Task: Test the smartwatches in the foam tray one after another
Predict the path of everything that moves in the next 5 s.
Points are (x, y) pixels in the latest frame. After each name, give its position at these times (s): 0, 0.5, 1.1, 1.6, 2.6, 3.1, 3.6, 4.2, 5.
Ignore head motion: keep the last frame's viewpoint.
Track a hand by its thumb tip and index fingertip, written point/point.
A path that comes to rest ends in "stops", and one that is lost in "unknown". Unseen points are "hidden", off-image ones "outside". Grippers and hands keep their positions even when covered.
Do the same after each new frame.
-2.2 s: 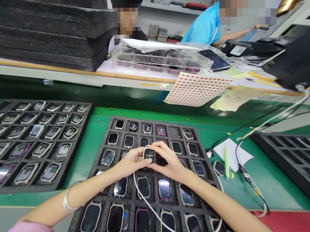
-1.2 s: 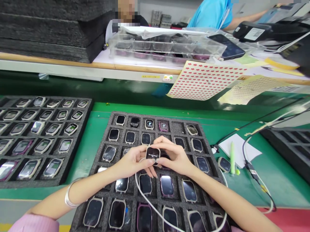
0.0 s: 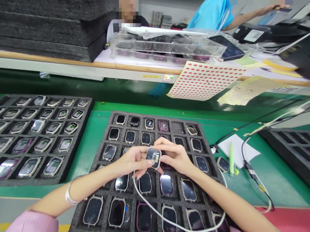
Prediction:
black charging dock with white cable: (134, 175) (134, 176) (134, 175) (134, 175) (132, 177) (132, 180) (132, 177) (145, 155) (133, 178)
silver smartwatch: (153, 157) (152, 153) (153, 151) (153, 155) (153, 155) (154, 160) (153, 153) (156, 147) (152, 154)
left hand: (155, 161)/(160, 155) (156, 158)/(157, 151) (155, 159)/(154, 152) (154, 157)/(147, 155) (153, 160)/(149, 155) (155, 168)/(147, 160) (155, 160)/(150, 154) (149, 143)/(154, 155) (155, 159)/(154, 158)
right hand: (160, 158)/(152, 148) (154, 165)/(150, 143) (153, 160)/(150, 142) (153, 163)/(149, 145) (158, 160)/(150, 146) (162, 162)/(151, 151) (152, 165)/(148, 145) (155, 154)/(153, 138) (152, 159)/(148, 145)

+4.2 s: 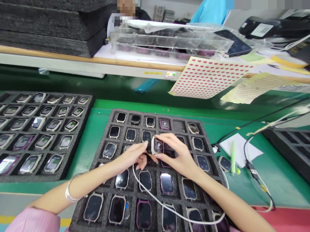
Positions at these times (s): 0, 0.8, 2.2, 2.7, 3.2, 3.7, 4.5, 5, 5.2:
black charging dock with white cable: (146, 153) (133, 176) (132, 175) (144, 159) (132, 172) (132, 175) (140, 136) stops
silver smartwatch: (157, 146) (153, 152) (152, 153) (150, 150) (150, 150) (152, 158) (163, 142) (153, 155) (153, 155)
left hand: (150, 142)/(155, 153) (156, 158)/(154, 156) (155, 158)/(151, 154) (153, 151)/(156, 154) (154, 155)/(153, 149) (154, 163)/(157, 153) (153, 152)/(148, 140) (154, 156)/(145, 143) (155, 157)/(145, 143)
right hand: (157, 152)/(155, 136) (153, 158)/(149, 144) (154, 163)/(149, 145) (152, 154)/(146, 144) (154, 157)/(147, 141) (159, 158)/(147, 141) (167, 147)/(156, 139) (161, 162)/(148, 153) (161, 162)/(148, 152)

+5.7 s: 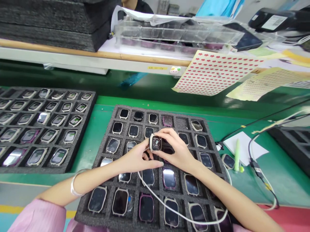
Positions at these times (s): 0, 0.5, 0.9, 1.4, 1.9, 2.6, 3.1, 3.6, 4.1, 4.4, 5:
black charging dock with white cable: (148, 150) (147, 150) (146, 152) (137, 169) (136, 173) (159, 154) (158, 149) (139, 172) (139, 172) (140, 172) (159, 156)
silver smartwatch: (156, 143) (155, 146) (154, 148) (153, 148) (156, 150) (186, 124) stops
silver smartwatch: (197, 126) (197, 126) (197, 126) (197, 126) (197, 126) (199, 127) (184, 132) (157, 150) (157, 155) (157, 154) (177, 143)
left hand: (163, 164)/(160, 145) (160, 155)/(160, 149) (160, 153)/(158, 150) (159, 152)/(152, 144) (159, 156)/(158, 148) (163, 164)/(165, 159) (164, 167)/(166, 153) (163, 158)/(160, 153) (164, 161)/(164, 154) (164, 160)/(162, 154) (167, 168)/(167, 156)
right hand: (156, 149)/(154, 136) (157, 152)/(152, 138) (155, 153)/(151, 141) (155, 158)/(152, 139) (156, 159)/(152, 143) (201, 131)/(194, 123) (183, 140)/(183, 127) (155, 159)/(154, 146) (155, 164)/(155, 148) (155, 164)/(155, 148) (178, 148)/(177, 134)

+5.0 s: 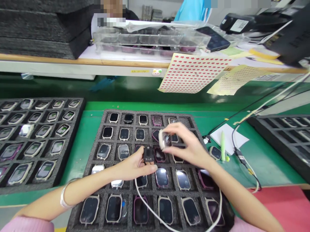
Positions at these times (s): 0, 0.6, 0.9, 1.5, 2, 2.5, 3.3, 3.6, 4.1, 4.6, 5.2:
black charging dock with white cable: (149, 155) (155, 148) (156, 150) (140, 174) (140, 175) (140, 176) (154, 153) (155, 152) (155, 151) (140, 174) (140, 173)
silver smartwatch: (165, 140) (186, 122) stops
silver smartwatch: (190, 136) (191, 137) (194, 135) (156, 152) (156, 155) (156, 156) (193, 136) stops
silver smartwatch: (174, 137) (174, 137) (174, 137) (174, 137) (174, 137) (174, 137) (174, 137) (174, 137) (169, 145) (154, 152) (154, 154)
left hand: (156, 166)/(156, 154) (165, 159)/(161, 152) (163, 165)/(162, 155) (164, 160)/(161, 154) (164, 159)/(161, 156) (165, 159)/(162, 156) (164, 164)/(160, 158) (163, 164)/(160, 156) (160, 169)/(162, 154) (162, 157)/(161, 153) (163, 158)/(161, 154)
right hand: (166, 145)/(164, 132) (191, 141)/(188, 134) (188, 140)/(190, 131) (156, 160)/(154, 148) (154, 164)/(154, 150) (155, 163)/(154, 150) (190, 139)/(191, 132) (181, 141)/(178, 134) (168, 150)/(166, 140) (155, 159)/(152, 148) (155, 161)/(153, 150)

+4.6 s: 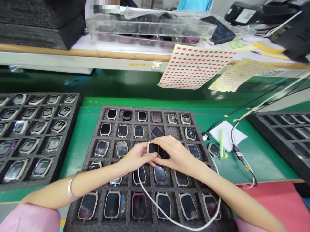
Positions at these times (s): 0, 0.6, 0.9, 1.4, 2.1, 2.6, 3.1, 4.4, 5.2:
black charging dock with white cable: (138, 171) (138, 171) (138, 172) (153, 150) (146, 147) (138, 153) (130, 168) (140, 144) (125, 148)
silver smartwatch: (153, 150) (153, 152) (153, 152) (168, 136) (170, 133) stops
purple smartwatch: (157, 132) (157, 132) (157, 132) (157, 132) (157, 131) (146, 146) (143, 148) (157, 131) (149, 131)
silver smartwatch: (139, 131) (139, 131) (139, 131) (139, 131) (139, 131) (139, 131) (139, 131) (139, 131) (133, 146)
left hand: (161, 155)/(160, 151) (162, 156)/(160, 152) (162, 157)/(160, 153) (161, 160)/(158, 154) (152, 157)/(152, 150) (152, 157)/(152, 146) (151, 153)/(149, 147) (145, 143)/(145, 147) (135, 159)/(137, 149)
right hand: (154, 157)/(151, 145) (153, 158)/(151, 148) (154, 159)/(152, 148) (167, 144)/(167, 133) (160, 136)/(156, 127) (148, 152)/(145, 142) (145, 155)/(144, 144) (156, 136)/(154, 125) (133, 152)/(130, 140)

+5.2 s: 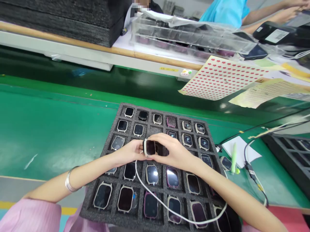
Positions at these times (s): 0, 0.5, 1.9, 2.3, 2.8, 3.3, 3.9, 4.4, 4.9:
black charging dock with white cable: (143, 148) (135, 163) (134, 163) (135, 161) (141, 154) (136, 161) (135, 161) (136, 168) (134, 170)
left hand: (153, 161)/(154, 151) (154, 154)/(155, 149) (155, 152)/(153, 153) (153, 150)/(151, 155) (149, 146)/(148, 153) (150, 151)/(152, 158) (152, 149)/(154, 151) (150, 148)/(150, 147) (151, 153)/(148, 151)

